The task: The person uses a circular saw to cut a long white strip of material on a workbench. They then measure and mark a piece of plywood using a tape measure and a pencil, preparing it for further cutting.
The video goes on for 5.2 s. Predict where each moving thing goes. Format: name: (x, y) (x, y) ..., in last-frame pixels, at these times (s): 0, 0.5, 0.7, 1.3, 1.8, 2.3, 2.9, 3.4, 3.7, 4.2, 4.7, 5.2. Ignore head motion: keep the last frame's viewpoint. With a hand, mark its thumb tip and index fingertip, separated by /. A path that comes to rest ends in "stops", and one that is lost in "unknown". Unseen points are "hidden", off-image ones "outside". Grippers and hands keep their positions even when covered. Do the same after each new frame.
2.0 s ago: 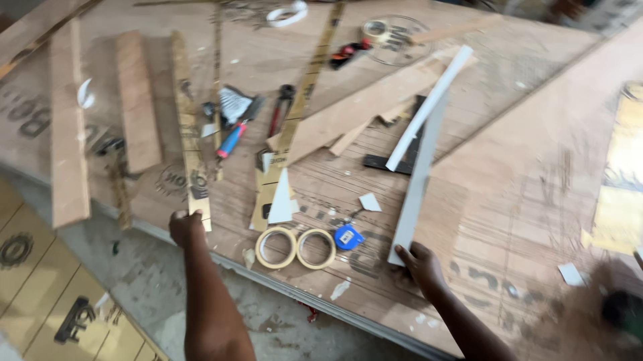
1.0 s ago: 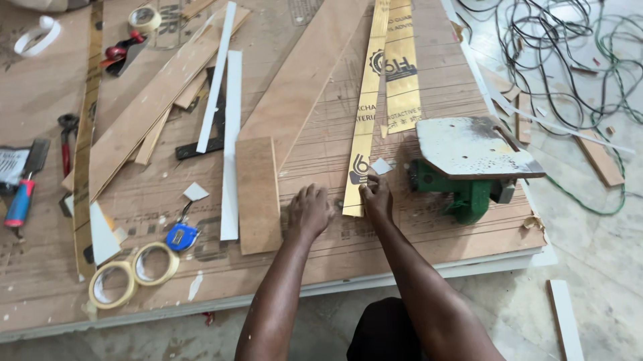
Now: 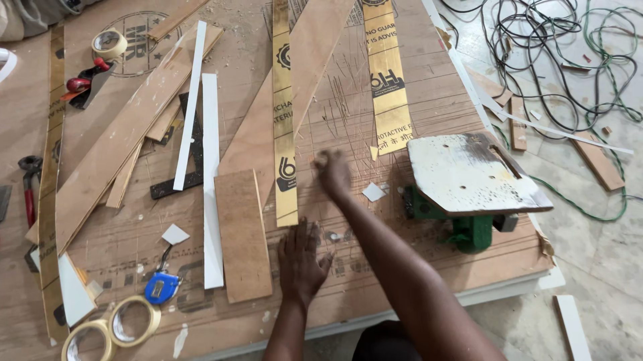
narrow gold printed strip: (283, 100) (283, 100) (283, 100) (283, 100) (283, 100) (283, 100) (283, 100) (283, 100) (283, 100) (283, 100) (251, 112) (277, 115)
wide gold printed strip: (386, 68) (379, 65) (372, 73) (371, 82) (358, 89) (358, 133) (372, 120) (337, 131) (352, 138) stops
blue tape measure: (162, 288) (162, 288) (162, 288) (162, 288) (162, 288) (162, 288) (178, 259) (175, 239) (268, 260) (191, 262) (183, 293) (179, 267)
left hand: (331, 252)/(313, 222) (321, 247)/(307, 225) (320, 246)/(306, 227) (317, 245)/(304, 227) (315, 244)/(300, 225) (318, 236)/(317, 216) (196, 269)/(182, 248) (189, 235)/(183, 227) (277, 266)/(270, 243) (205, 260)/(194, 249) (193, 285)/(194, 274) (187, 275)/(178, 258)
right hand: (317, 162)/(322, 153) (383, 119)/(397, 130) (359, 147)/(393, 132) (376, 154)/(382, 148) (364, 171)/(371, 170) (362, 223)/(363, 221) (385, 210)/(399, 199) (334, 236)/(337, 226) (284, 239)/(278, 217) (294, 229)/(296, 201) (266, 199)/(269, 180) (310, 282)/(283, 233)

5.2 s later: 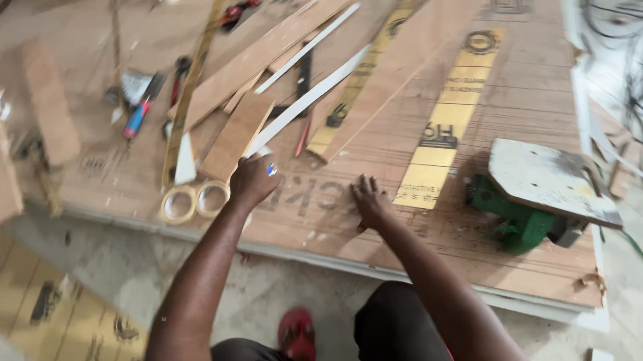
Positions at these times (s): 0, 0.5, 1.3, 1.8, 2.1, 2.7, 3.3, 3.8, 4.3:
wide gold printed strip: (450, 115) (450, 115) (470, 167) (463, 189) (453, 183) (455, 200) (452, 206) (449, 215) (448, 201)
blue tape measure: (270, 169) (317, 148) (323, 149) (322, 141) (383, 145) (350, 138) (318, 131) (368, 143) (432, 157)
red pencil: (303, 135) (303, 135) (303, 135) (303, 135) (303, 135) (303, 135) (303, 135) (300, 161) (437, 176)
left hand: (273, 178)/(269, 164) (320, 159)/(309, 153) (323, 167)/(313, 158) (323, 151)/(316, 146) (377, 164)/(376, 155) (319, 144)/(314, 137) (315, 150)/(309, 148) (298, 174)/(287, 168) (415, 179)/(408, 172)
right hand: (360, 231)/(352, 181) (382, 226)/(381, 195) (425, 266)/(445, 256) (431, 246)/(455, 232) (424, 233)/(439, 220) (405, 211)/(410, 205) (414, 218)/(427, 208) (428, 216)/(435, 210) (414, 181)/(416, 180)

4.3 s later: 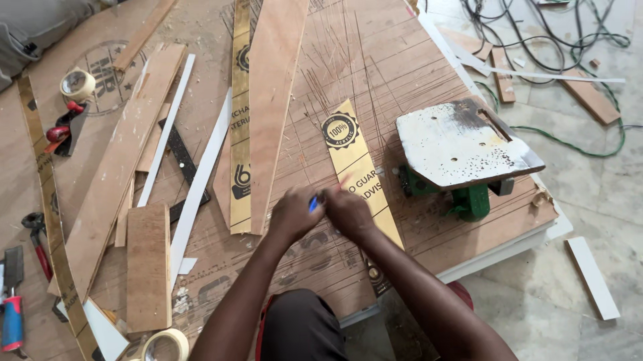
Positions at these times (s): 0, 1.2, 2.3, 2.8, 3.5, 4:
wide gold printed strip: (370, 201) (370, 201) (357, 198) stops
blue tape measure: (313, 204) (303, 142) hidden hidden hidden hidden
red pencil: (344, 183) (349, 119) stops
left hand: (324, 206)/(315, 201) (310, 141)/(308, 138) (299, 125)/(299, 125) (299, 128)/(302, 125) (305, 130)/(303, 126) (301, 126)/(306, 124)
right hand: (327, 201)/(329, 197) (351, 124)/(347, 121) (351, 129)/(352, 119) (348, 133)/(351, 120) (350, 127)/(351, 121) (349, 133)/(350, 122)

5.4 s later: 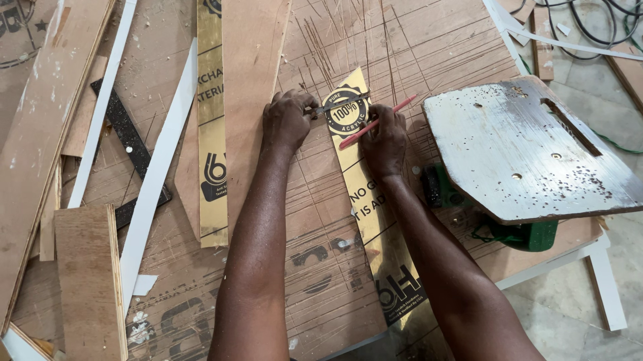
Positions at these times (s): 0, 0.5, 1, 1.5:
right hand: (363, 125)/(372, 111) (375, 113)/(378, 106) (380, 113)/(383, 103) (381, 115)/(386, 105)

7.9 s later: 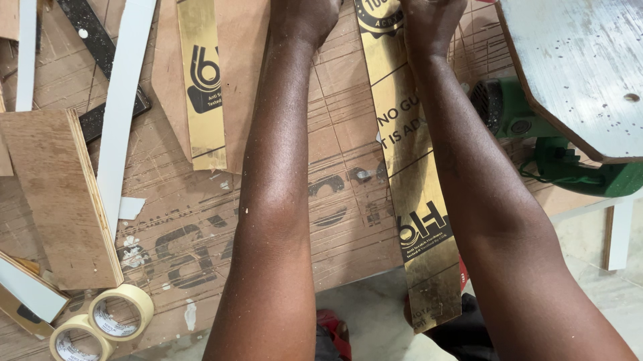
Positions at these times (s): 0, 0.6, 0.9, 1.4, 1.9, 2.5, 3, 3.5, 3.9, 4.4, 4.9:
wide gold printed strip: (404, 135) (404, 137) (403, 137) (404, 137) (407, 134) (415, 135) (415, 55) (436, 44) (443, 9) (445, 56) (448, 82)
blue tape measure: hidden hidden hidden hidden hidden hidden (337, 44) (341, 112) (350, 133) (364, 146) (364, 145)
red pencil: (484, 2) (486, 2) (483, 1) outside outside (419, 179) (412, 94) (431, 184) (456, 172) (456, 178) (455, 180)
left hand: outside outside outside outside outside outside outside (358, 71)/(358, 65) (376, 103)/(376, 96) (393, 117)/(397, 113) (387, 113)/(396, 109)
right hand: outside outside outside outside outside (399, 172)/(415, 139) (389, 84)/(409, 59) (406, 176)/(437, 148) (453, 151)/(477, 130) (453, 165)/(482, 153) (454, 168)/(477, 153)

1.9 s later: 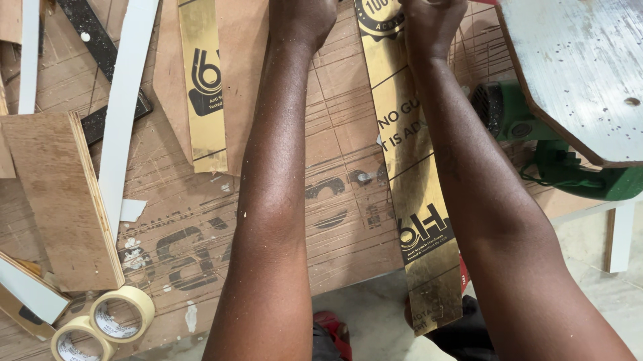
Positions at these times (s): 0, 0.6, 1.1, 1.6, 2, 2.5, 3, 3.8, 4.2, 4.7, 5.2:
wide gold printed strip: (405, 137) (412, 138) (412, 59) (432, 49) (438, 15) (441, 59) (444, 85) (438, 98) (437, 100) stops
blue tape measure: hidden hidden (335, 48) (340, 115) (348, 135) (362, 148) (362, 147) (359, 152) (360, 151) (360, 148) hidden
red pencil: (482, 2) (417, 181) (409, 97) (429, 186) (453, 175) (453, 180) (452, 182) (448, 180) stops
left hand: outside outside outside (356, 74)/(356, 69) (374, 106)/(374, 99) (391, 120)/(394, 116) (385, 116)/(394, 112) (385, 121)/(390, 122) (384, 120)/(389, 122) (383, 117)/(386, 116) (386, 118)/(389, 114)
right hand: outside (397, 174)/(412, 141) (386, 88)/(407, 63) (404, 178)/(434, 150) (450, 154)/(473, 133) (450, 168)/(478, 155) (451, 170)/(473, 155) (449, 166)/(468, 153) (449, 164)/(468, 151) (447, 164)/(463, 152) (447, 164)/(461, 154)

